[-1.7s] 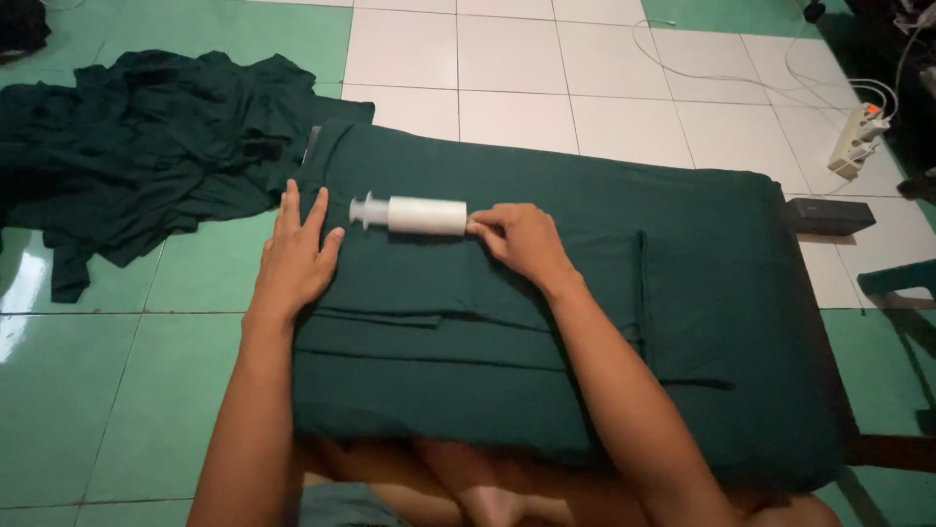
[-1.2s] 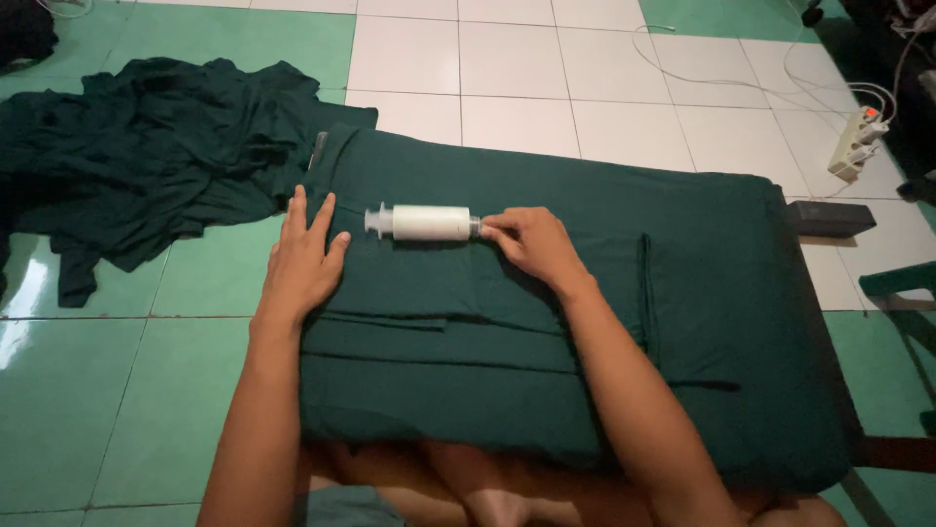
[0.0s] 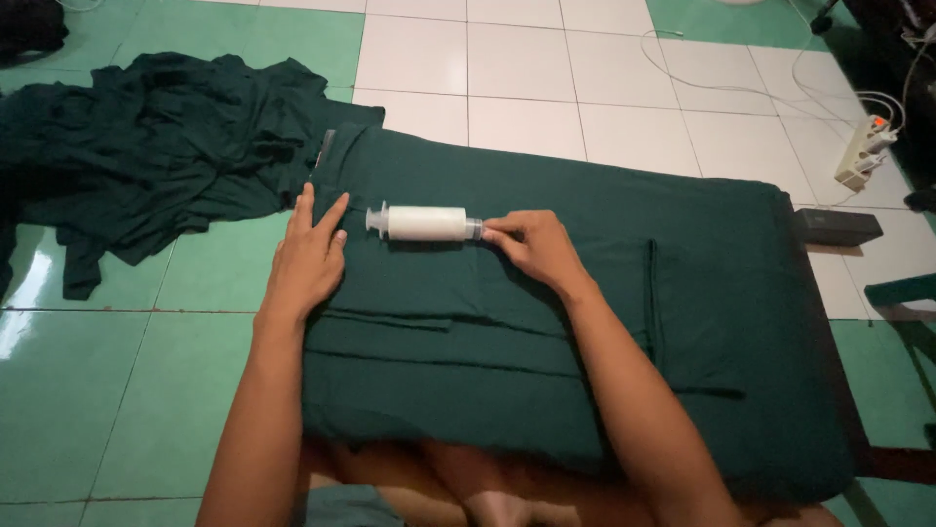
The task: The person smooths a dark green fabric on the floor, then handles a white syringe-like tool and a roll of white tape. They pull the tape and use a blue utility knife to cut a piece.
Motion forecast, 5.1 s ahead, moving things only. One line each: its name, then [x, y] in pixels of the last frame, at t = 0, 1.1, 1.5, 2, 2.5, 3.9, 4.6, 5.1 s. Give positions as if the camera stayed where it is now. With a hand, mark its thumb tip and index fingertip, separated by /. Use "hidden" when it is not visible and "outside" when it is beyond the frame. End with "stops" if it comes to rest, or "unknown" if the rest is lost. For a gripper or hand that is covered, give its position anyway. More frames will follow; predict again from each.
syringe with white roller sleeve: [426, 224] [426, 206] [426, 223] [531, 181] [557, 186] [515, 188] [537, 297] [558, 356]
left hand: [339, 235]/[344, 199] [339, 234]/[344, 198] [338, 236]/[339, 195] [491, 202]/[478, 185] [529, 193]/[514, 170] [461, 150]/[460, 183] [440, 156]/[444, 153] [461, 185]/[458, 176]
right hand: [486, 234]/[478, 229] [487, 225]/[480, 218] [487, 237]/[480, 230] [596, 172]/[589, 177] [600, 168]/[596, 171] [565, 194]/[557, 187] [577, 302]/[568, 294] [608, 350]/[605, 342]

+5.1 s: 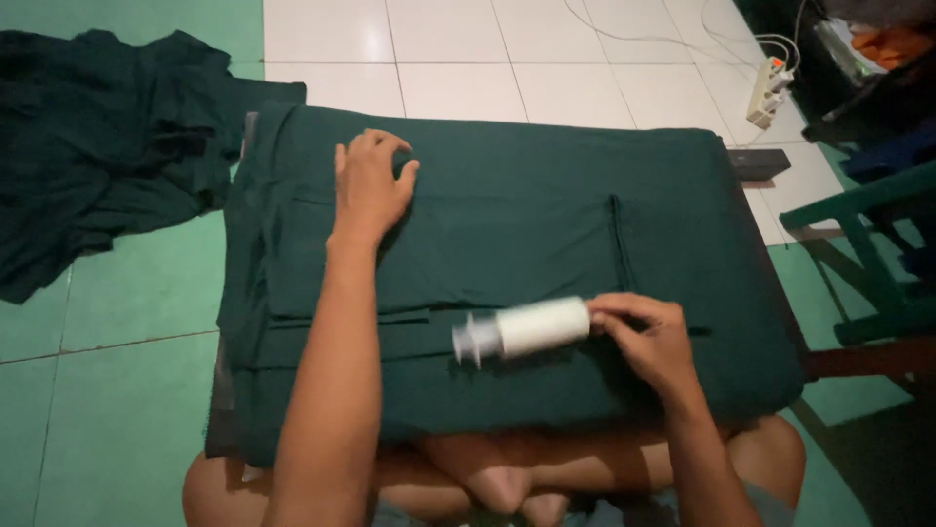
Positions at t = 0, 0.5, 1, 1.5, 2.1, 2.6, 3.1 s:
syringe with white roller sleeve: [535, 326] [494, 274] [523, 248] [478, 277] [547, 238] [537, 241] [537, 241]
left hand: [413, 163]/[408, 154] [408, 166]/[404, 153] [407, 167]/[404, 154] [404, 169]/[403, 157] [416, 171]/[403, 146] [427, 177]/[400, 148] [424, 185]/[402, 157]
right hand: [591, 315]/[587, 308] [517, 325]/[527, 316] [550, 295]/[557, 286] [506, 330]/[515, 326] [565, 302]/[582, 300] [821, 469]/[819, 477] outside

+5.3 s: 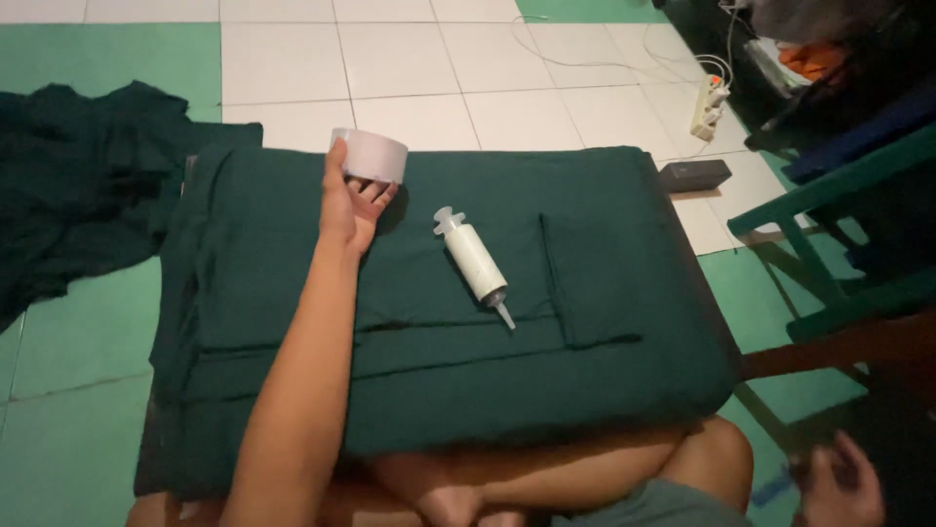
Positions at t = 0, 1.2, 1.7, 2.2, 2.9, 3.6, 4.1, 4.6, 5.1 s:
syringe with white roller sleeve: [474, 262] [717, 355] hidden hidden hidden hidden hidden hidden hidden
roll of clear tape: [370, 155] [372, 162] [380, 174] [371, 179] [395, 161] [405, 161] [410, 163] [405, 153] [423, 150]
blue utility knife: [772, 486] hidden hidden hidden hidden hidden hidden hidden [483, 219]
left hand: [340, 146]/[353, 152] [328, 145]/[355, 157] [329, 154]/[358, 148] [347, 157]/[354, 160] [351, 142]/[386, 154] [433, 200]/[406, 158] [423, 173]/[411, 155] [396, 162]/[392, 140] [394, 157]/[409, 152]
right hand: [805, 450]/[840, 432] [762, 413]/[750, 408] unknown

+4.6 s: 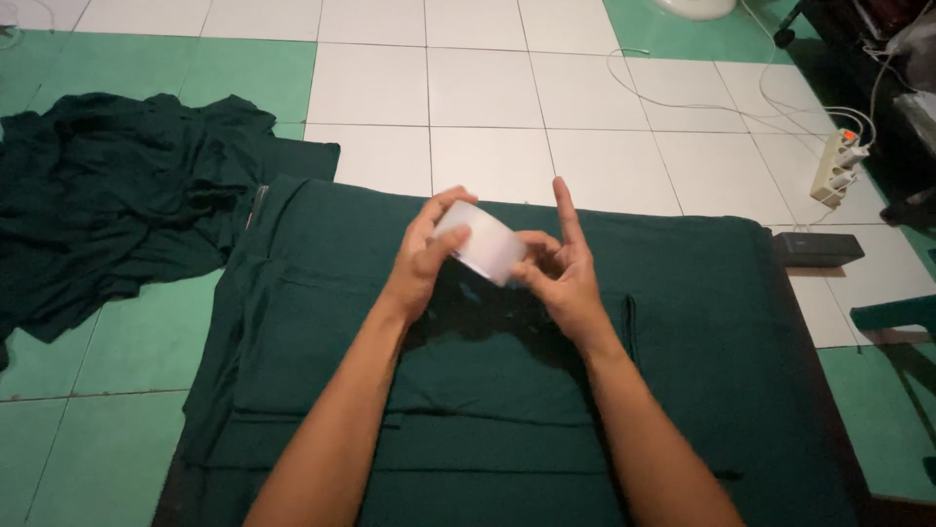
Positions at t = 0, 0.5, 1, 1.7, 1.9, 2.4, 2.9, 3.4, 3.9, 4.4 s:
roll of clear tape: [480, 243] [502, 240] [507, 239] [519, 248] [525, 246] [503, 220] [508, 219] [504, 218] [502, 219] [492, 223]
blue utility knife: hidden [556, 295] [547, 304] [554, 302] [558, 301] [549, 313] stops
left hand: [466, 224]/[465, 195] [464, 218]/[483, 210] [471, 217]/[483, 227] [508, 254]/[515, 224] [512, 266]/[516, 216] [456, 211]/[472, 192] [517, 253]/[463, 184] [508, 241]/[464, 194] [501, 234]/[460, 203] [492, 227]/[478, 213]
right hand: [508, 270]/[567, 181] [545, 242]/[562, 186] [553, 229]/[535, 203] [557, 220]/[545, 203] [564, 217]/[552, 206] [524, 244]/[543, 190] [547, 223]/[545, 202] [510, 250]/[542, 211] [525, 240]/[541, 205] [526, 237]/[540, 210]

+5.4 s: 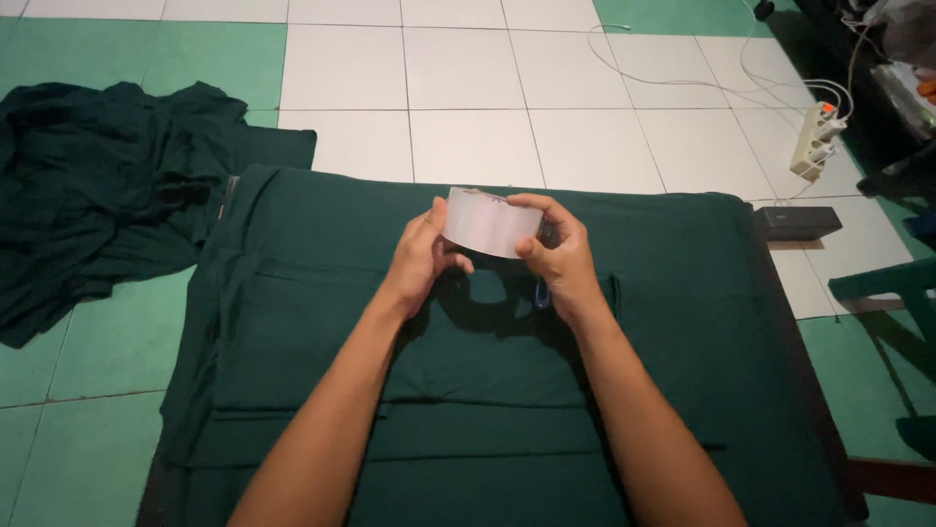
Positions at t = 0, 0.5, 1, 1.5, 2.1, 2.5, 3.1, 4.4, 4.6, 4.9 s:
roll of clear tape: [491, 222] [482, 224] [486, 218] [471, 224] [456, 226] [479, 225] [481, 235] [494, 203] [500, 207] [501, 212]
left hand: [443, 193]/[477, 200] [452, 211]/[476, 219] [430, 195]/[474, 211] [446, 203]/[455, 190] [417, 191]/[473, 193] [437, 190]/[457, 187] [479, 222]/[472, 200] unknown
right hand: [516, 242]/[517, 192] [510, 236]/[508, 217] [525, 224]/[515, 209] [507, 223]/[498, 207] [501, 241]/[489, 222] [520, 234]/[513, 219] [510, 243]/[514, 210] [528, 229]/[518, 213] [533, 221]/[522, 210] [530, 220]/[524, 211]

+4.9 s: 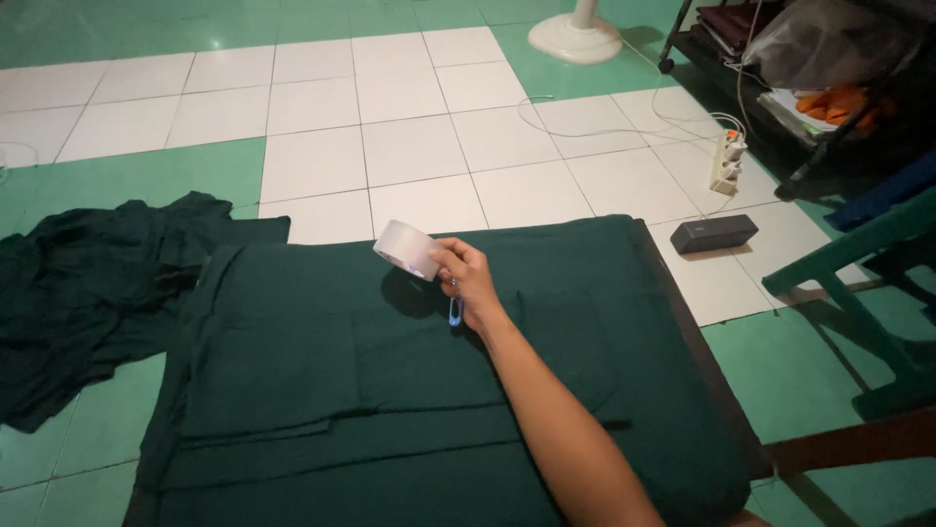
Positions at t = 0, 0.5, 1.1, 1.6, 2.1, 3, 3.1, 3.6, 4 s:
roll of clear tape: [408, 250] [406, 251] [404, 251] [387, 269] [392, 270] [390, 267] [391, 258] [398, 268] [403, 272]
left hand: [197, 426]/[214, 391] [275, 488]/[282, 452] [398, 261]/[375, 223] [367, 255]/[378, 239] [345, 246]/[394, 246] [342, 244]/[391, 245] [352, 248]/[375, 235] [412, 310]/[382, 239] [412, 313]/[387, 241]
right hand: [431, 253]/[429, 248] [430, 254]/[428, 248] [434, 262]/[428, 250] [417, 277]/[413, 247] [426, 269]/[423, 255] [420, 266]/[423, 246] [428, 257]/[430, 243] [420, 272]/[433, 250] [418, 287]/[432, 252]

